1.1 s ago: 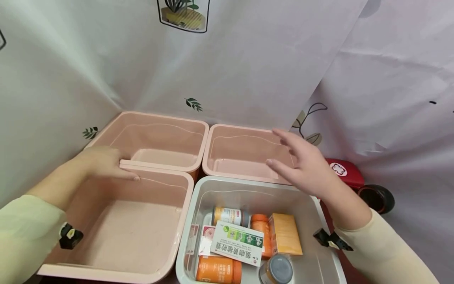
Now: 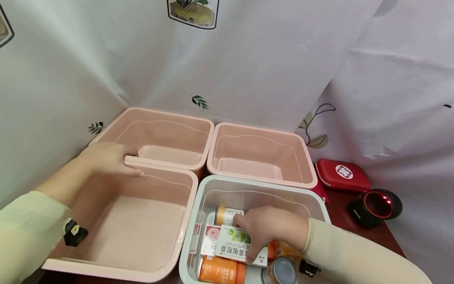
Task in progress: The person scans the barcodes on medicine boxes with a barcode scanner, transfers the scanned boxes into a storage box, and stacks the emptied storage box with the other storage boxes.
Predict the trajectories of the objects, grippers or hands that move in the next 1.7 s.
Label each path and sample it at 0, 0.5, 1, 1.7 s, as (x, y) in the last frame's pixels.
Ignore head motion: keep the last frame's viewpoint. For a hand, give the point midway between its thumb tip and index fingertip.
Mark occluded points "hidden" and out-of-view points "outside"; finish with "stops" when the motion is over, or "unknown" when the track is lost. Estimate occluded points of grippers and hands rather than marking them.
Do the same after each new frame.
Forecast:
white and green medicine box: (240, 245) (244, 246) (232, 230) (238, 210)
right hand: (238, 250) (252, 251) (243, 228) (249, 204)

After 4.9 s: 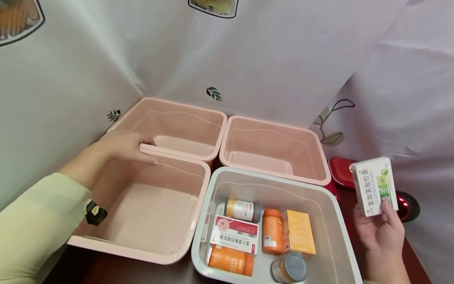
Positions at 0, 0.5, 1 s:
white and green medicine box: (374, 186) (341, 147) (316, 139)
right hand: (383, 195) (358, 152) (331, 140)

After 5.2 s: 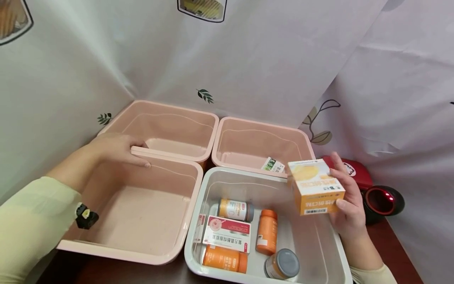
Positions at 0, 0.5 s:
yellow-orange bandage box: (315, 187) (336, 176)
right hand: (332, 185) (354, 185)

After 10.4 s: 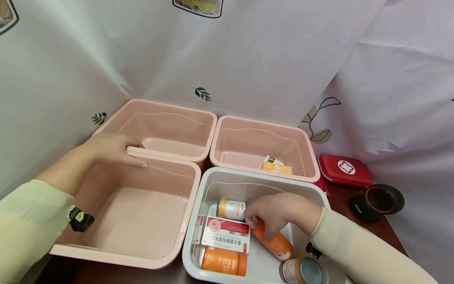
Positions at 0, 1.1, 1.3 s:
orange pill bottle: (272, 240) (252, 215) (249, 212)
right hand: (260, 238) (254, 216) (253, 212)

